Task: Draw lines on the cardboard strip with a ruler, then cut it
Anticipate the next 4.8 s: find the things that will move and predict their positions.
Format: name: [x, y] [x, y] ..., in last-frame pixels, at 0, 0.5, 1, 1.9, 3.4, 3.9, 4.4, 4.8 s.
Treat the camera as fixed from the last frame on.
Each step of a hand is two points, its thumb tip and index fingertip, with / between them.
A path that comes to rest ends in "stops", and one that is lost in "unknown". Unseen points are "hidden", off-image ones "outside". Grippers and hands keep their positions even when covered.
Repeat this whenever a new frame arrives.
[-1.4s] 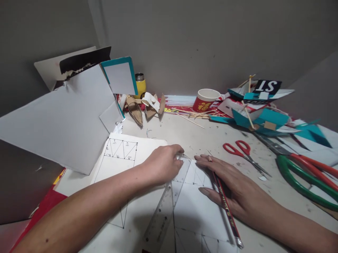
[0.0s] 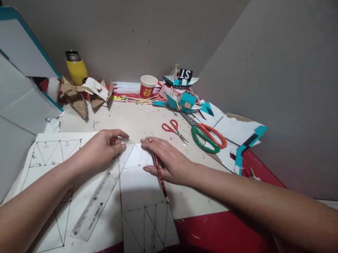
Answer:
clear plastic ruler: [107, 184] [109, 186] [111, 186] [108, 188] [109, 186] [108, 189] [103, 186] [94, 181]
red pencil: [160, 172] [160, 172] [160, 172] [160, 171] [183, 202] [183, 201] [181, 202] [183, 205]
left hand: [127, 146]/[129, 142] [129, 147]/[129, 141] [129, 152]/[130, 146] [128, 159]/[129, 152] [127, 155]/[126, 147] [128, 155]/[126, 148] [124, 154]/[122, 143] [127, 149]/[131, 143]
right hand: [145, 170]/[140, 148] [145, 170]/[140, 148] [145, 170]/[140, 147] [145, 170]/[141, 145] [157, 185]/[147, 181] [157, 186]/[148, 181] [157, 186]/[145, 181] [158, 187]/[145, 182]

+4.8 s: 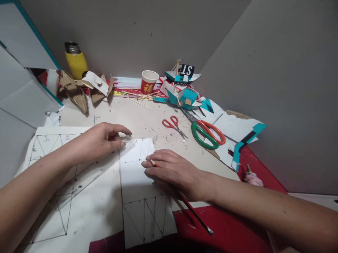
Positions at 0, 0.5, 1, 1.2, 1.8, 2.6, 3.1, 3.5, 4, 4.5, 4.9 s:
clear plastic ruler: [95, 174] [107, 187] [113, 183] [113, 184] [114, 183] [115, 184] [120, 184] stops
red pencil: [182, 197] [183, 185] [181, 181] [181, 179] [196, 146] [174, 132] [176, 131] [174, 134] [170, 137] [167, 138] [166, 138]
left hand: [128, 143]/[132, 138] [126, 142]/[128, 138] [129, 142]/[129, 141] [129, 141]/[128, 142] [132, 143]/[136, 142] [134, 145]/[137, 146] stops
right hand: [158, 181]/[145, 175] [158, 169]/[149, 160] [156, 167]/[147, 159] [156, 163]/[147, 156] [157, 138]/[148, 134] [146, 137]/[148, 139] [147, 135]/[150, 139] [144, 138]/[148, 140] [144, 141]/[145, 141] [145, 141]/[144, 143] [145, 141]/[143, 144]

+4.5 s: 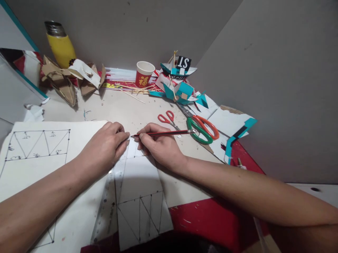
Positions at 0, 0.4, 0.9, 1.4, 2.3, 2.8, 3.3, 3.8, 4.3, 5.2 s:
clear plastic ruler: [112, 186] [113, 186] [113, 186] [113, 187] [113, 187] [120, 187] [120, 192] [121, 193] [106, 148] [135, 162]
red pencil: [163, 134] [162, 134] [163, 136] [162, 140] [164, 141] [169, 143] [170, 159] [163, 172] [171, 161] [176, 168]
left hand: [129, 140]/[130, 142] [129, 141]/[129, 144] [129, 141]/[130, 142] [128, 142]/[128, 145] [129, 142]/[129, 144] [118, 141]/[122, 139] [117, 155]/[109, 144] [123, 161]/[118, 143] [97, 111]/[91, 84] [108, 121]/[102, 122]
right hand: [140, 137]/[139, 139] [139, 137]/[138, 140] [140, 141]/[139, 144] [140, 147]/[140, 151] [139, 151]/[139, 155] [140, 141]/[136, 142] [139, 154]/[133, 147] [137, 167]/[135, 147] [136, 153]/[138, 133] [149, 165]/[141, 140]

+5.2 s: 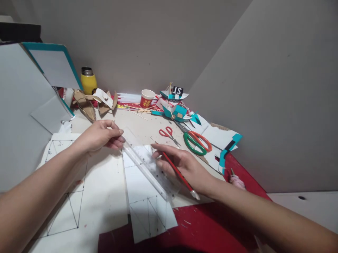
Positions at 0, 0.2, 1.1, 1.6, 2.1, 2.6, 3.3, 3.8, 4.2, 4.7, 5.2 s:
clear plastic ruler: [144, 164] [142, 168] [144, 182] [148, 183] [147, 186] [146, 189] [142, 189] stops
red pencil: [175, 169] [160, 184] [157, 196] [153, 164] [161, 167] [166, 169] [165, 170] [166, 170] [166, 170] [165, 170] [165, 147]
left hand: [124, 132]/[120, 133] [127, 142]/[121, 143] [125, 177]/[127, 160] [135, 182]/[130, 162] [143, 189]/[139, 167] [140, 185]/[136, 171] [131, 176]/[131, 161] [132, 173]/[132, 165] [133, 172]/[131, 163] [131, 172]/[130, 161] [129, 176]/[131, 160]
right hand: [155, 166]/[148, 148] [151, 186]/[143, 156] [151, 185]/[142, 176] [142, 164]/[136, 146] [151, 168]/[143, 149] [155, 169]/[148, 148] [156, 170]/[148, 151] [155, 170]/[148, 151] [155, 170]/[148, 152] [155, 170]/[148, 151] [145, 141]/[136, 145]

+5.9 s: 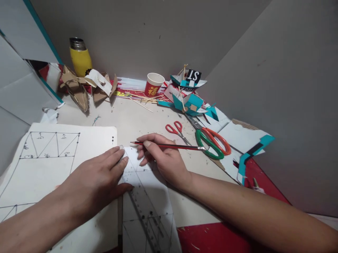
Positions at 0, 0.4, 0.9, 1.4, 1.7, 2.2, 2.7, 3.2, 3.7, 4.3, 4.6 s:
red pencil: [168, 145] [165, 148] [158, 148] [155, 149] [155, 149] [157, 150] [159, 150] [159, 150] [160, 152] hidden [156, 156]
right hand: [141, 142]/[137, 142] [140, 148]/[138, 149] [136, 148]/[132, 151] [135, 149]/[130, 152] [135, 149]/[130, 152] [138, 152]/[134, 155] [140, 154]/[138, 157] [143, 157]/[140, 159] [143, 158]/[145, 165] [145, 161]/[149, 170] [145, 162]/[148, 171]

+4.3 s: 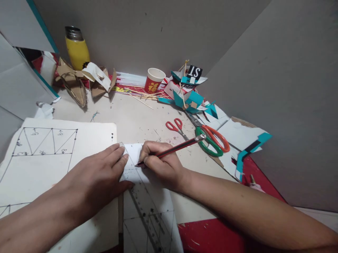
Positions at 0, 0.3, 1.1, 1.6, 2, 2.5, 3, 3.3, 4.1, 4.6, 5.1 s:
clear plastic ruler: [140, 195] [140, 195] [137, 198] [135, 209] [124, 224] [24, 208] hidden hidden hidden hidden hidden
red pencil: hidden hidden hidden [141, 128] [107, 130] [107, 130] [107, 130] hidden hidden hidden hidden
white cardboard strip with drawn lines: [148, 197] [148, 197] [148, 197] [148, 197] [146, 194] [144, 210] [246, 48] [78, 114] [90, 139] [84, 132] [114, 168]
large green and orange scissors: [207, 137] [207, 137] [207, 137] [207, 137] [207, 137] [207, 137] [207, 137] [207, 137] [206, 130] [259, 166] hidden
left hand: [124, 176]/[128, 159] [125, 176]/[128, 162] [132, 181]/[118, 175] [128, 187]/[112, 173] [114, 188]/[89, 184] [85, 144]/[60, 146] [127, 174]/[125, 133] [145, 167]/[143, 156] [126, 185]/[127, 160] [117, 177]/[122, 144] [132, 222]/[140, 179]
right hand: [146, 159]/[151, 167] [146, 160]/[149, 169] [148, 139]/[137, 138] [146, 122]/[135, 116] [145, 169]/[142, 140] [155, 176]/[163, 159] [250, 105]/[207, 93] [169, 144]/[161, 133] [208, 134]/[208, 128] [245, 189]/[234, 171] unknown

